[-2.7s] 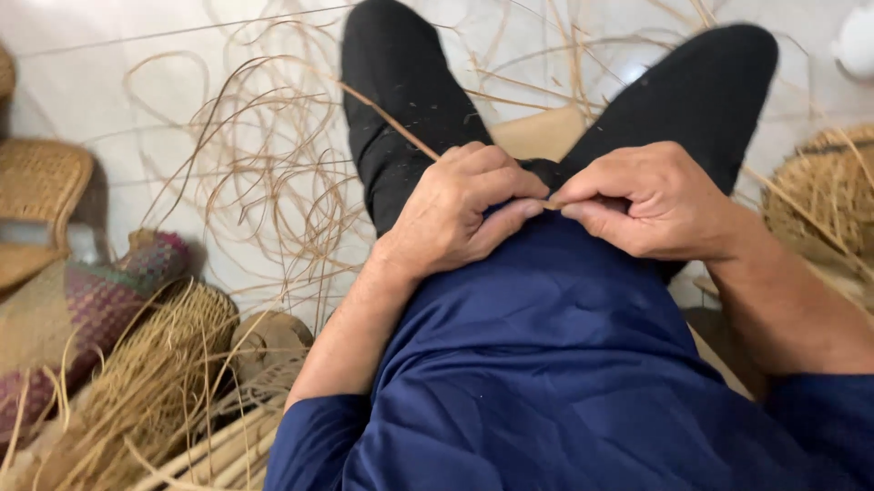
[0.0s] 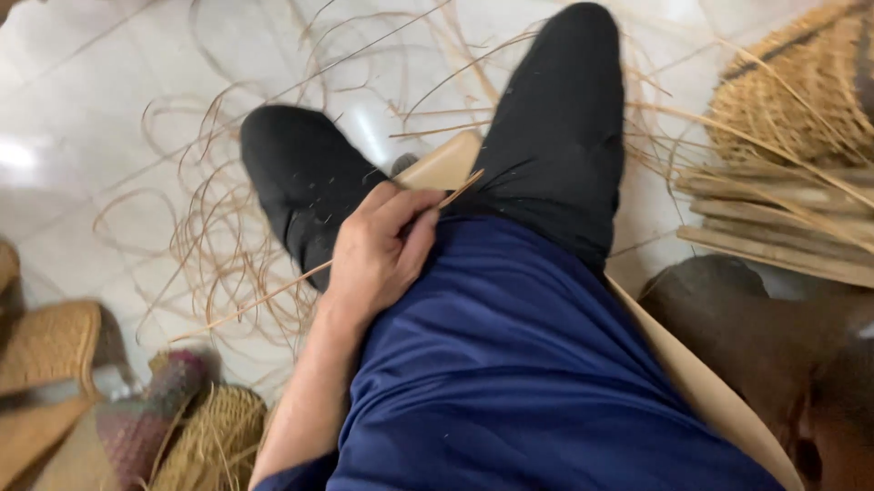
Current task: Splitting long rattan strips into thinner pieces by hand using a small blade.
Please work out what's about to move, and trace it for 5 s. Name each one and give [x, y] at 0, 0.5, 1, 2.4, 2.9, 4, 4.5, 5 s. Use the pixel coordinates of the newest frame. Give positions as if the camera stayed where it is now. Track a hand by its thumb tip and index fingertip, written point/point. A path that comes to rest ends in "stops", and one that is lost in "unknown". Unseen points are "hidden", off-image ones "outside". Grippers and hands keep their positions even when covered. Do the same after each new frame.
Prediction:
long thin rattan strip: [328, 265] [302, 293] [286, 283] [271, 272] [255, 286] [316, 254] [314, 251] [303, 253]
dark-handled knife: hidden hidden [716, 168] [355, 157] [369, 184] [858, 311] hidden hidden
left hand: [436, 216]/[442, 199] [413, 211]/[420, 195] [377, 188]/[386, 167] [371, 208]/[378, 211] [344, 210]/[353, 217] [419, 206]/[421, 194] [422, 206]/[423, 194] [436, 229]/[434, 219]

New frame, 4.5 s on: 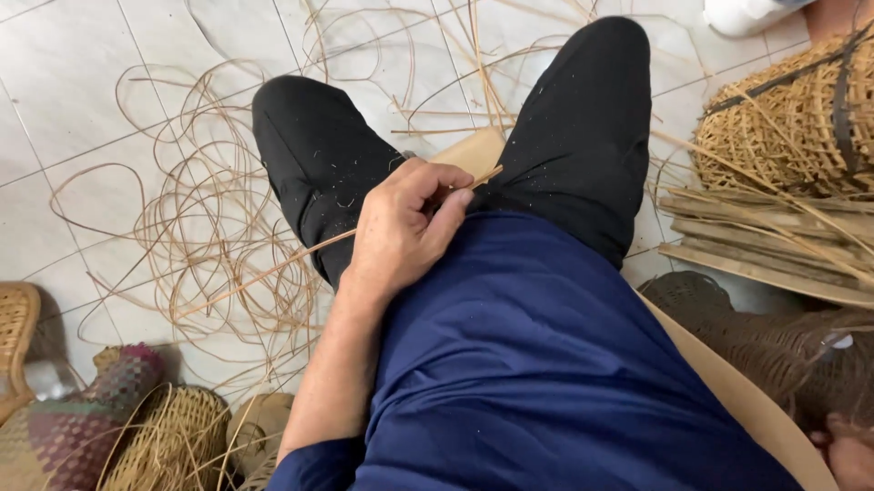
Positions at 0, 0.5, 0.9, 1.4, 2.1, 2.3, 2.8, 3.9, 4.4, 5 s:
long thin rattan strip: [344, 236] [346, 234] [279, 273] [302, 260] [350, 171] [344, 166] [337, 164] [329, 175] [337, 163] [334, 168]
left hand: [463, 198]/[465, 185] [492, 220]/[489, 210] [420, 243]/[414, 241] [434, 223]/[432, 210] [417, 249]/[412, 237] [411, 257]/[411, 248] [408, 263]/[409, 259] [404, 264]/[410, 267] [411, 255]/[413, 256] [407, 251]/[404, 258]

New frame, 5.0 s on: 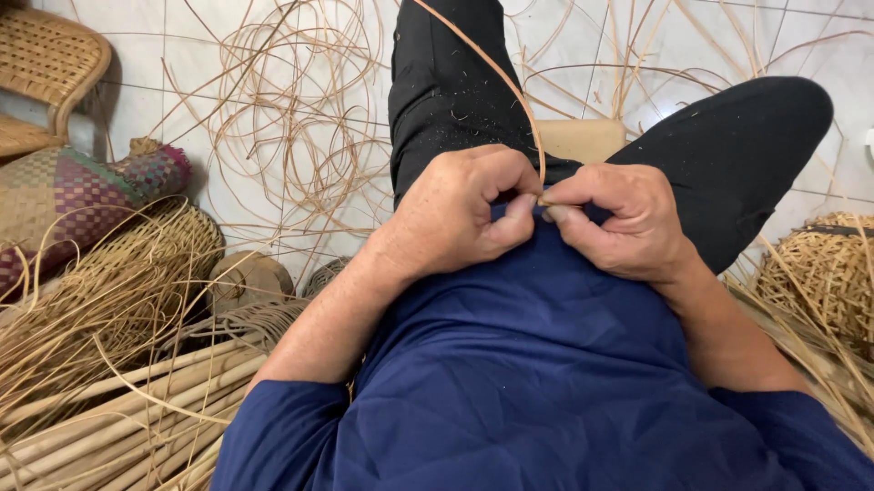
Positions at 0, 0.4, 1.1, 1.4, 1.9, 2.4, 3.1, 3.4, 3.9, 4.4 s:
long thin rattan strip: [508, 82] [478, 90] [479, 87] [488, 85] [484, 80] [477, 78] [464, 89] [455, 93] [440, 121] [435, 146]
left hand: [532, 198]/[524, 203] [546, 205]/[543, 197] [611, 174]/[599, 173] [605, 176]/[598, 163] [582, 169]/[586, 162] [595, 176]/[595, 164] [586, 161]/[582, 158] [568, 137]/[571, 136] [604, 185]/[601, 176] [585, 148]/[575, 166]
right hand: [557, 207]/[551, 205] [565, 206]/[561, 201] [617, 180]/[611, 181] [611, 183]/[611, 189] [621, 183]/[616, 178] [605, 178]/[600, 173] [609, 188]/[599, 182] [625, 199]/[599, 188] [633, 199]/[613, 192] [599, 193]/[595, 207]

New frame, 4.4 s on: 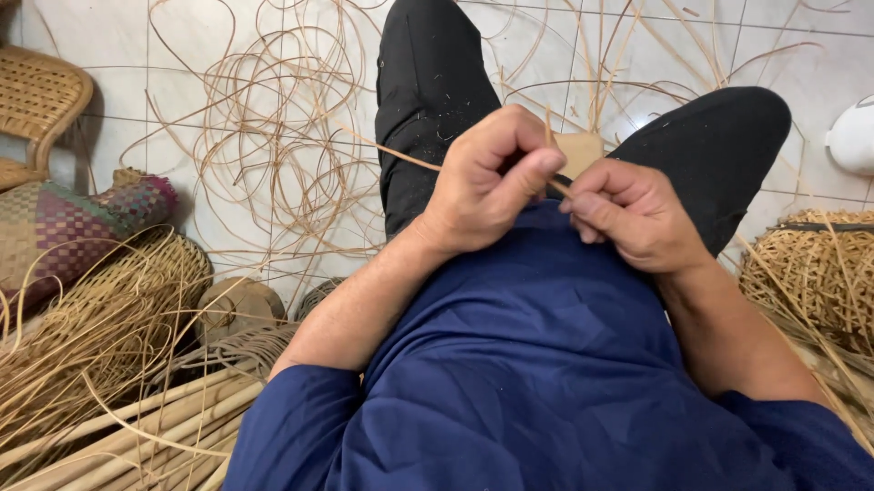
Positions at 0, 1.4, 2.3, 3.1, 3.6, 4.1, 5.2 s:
long thin rattan strip: [417, 161] [426, 154] [414, 145] [537, 156] [437, 160] [536, 161] [574, 178]
left hand: [558, 159]/[550, 176] [570, 156]/[551, 157] [570, 166]/[546, 147] [532, 130]/[517, 135] [578, 163]/[548, 166] [515, 129]/[507, 138] [538, 163]/[545, 134]
right hand: [577, 201]/[573, 214] [568, 189]/[558, 183] [579, 177]/[564, 171] [620, 179]/[616, 163] [574, 176]/[574, 178] [636, 182]/[631, 171] [655, 216]/[626, 207]

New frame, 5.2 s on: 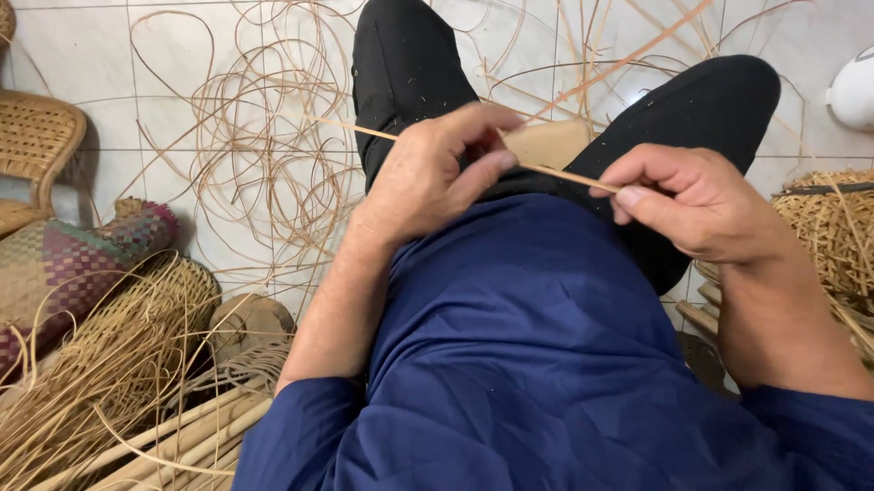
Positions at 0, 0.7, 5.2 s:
long thin rattan strip: [546, 170] [554, 190] [564, 164]
left hand: [505, 161]/[509, 131] [529, 185]/[524, 186] [539, 172]/[537, 169]
right hand: [634, 199]/[604, 193] [586, 197]/[567, 194] unknown

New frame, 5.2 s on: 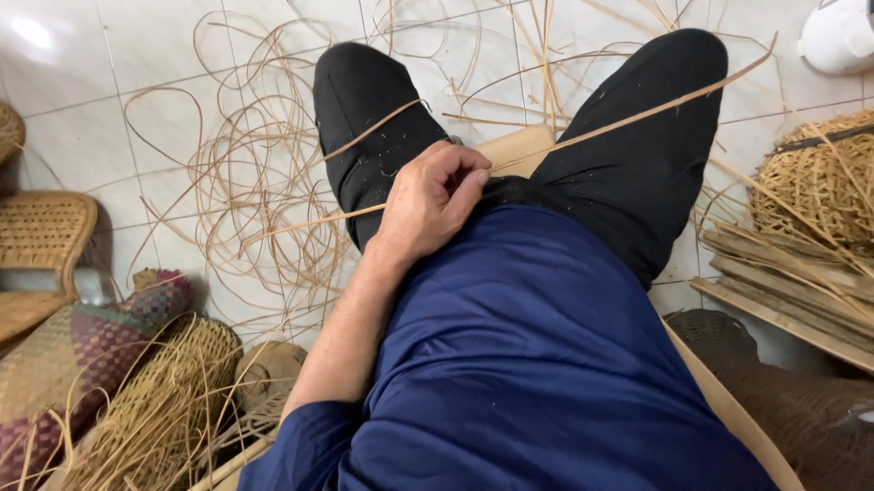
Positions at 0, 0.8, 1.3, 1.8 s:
long thin rattan strip: [505, 165] [468, 127] [431, 139] [452, 141]
dark-handled knife: hidden hidden [503, 102] [453, 122]
left hand: [484, 178]/[482, 174] [453, 142]/[454, 141] [420, 152]/[420, 155] [438, 149]/[435, 160]

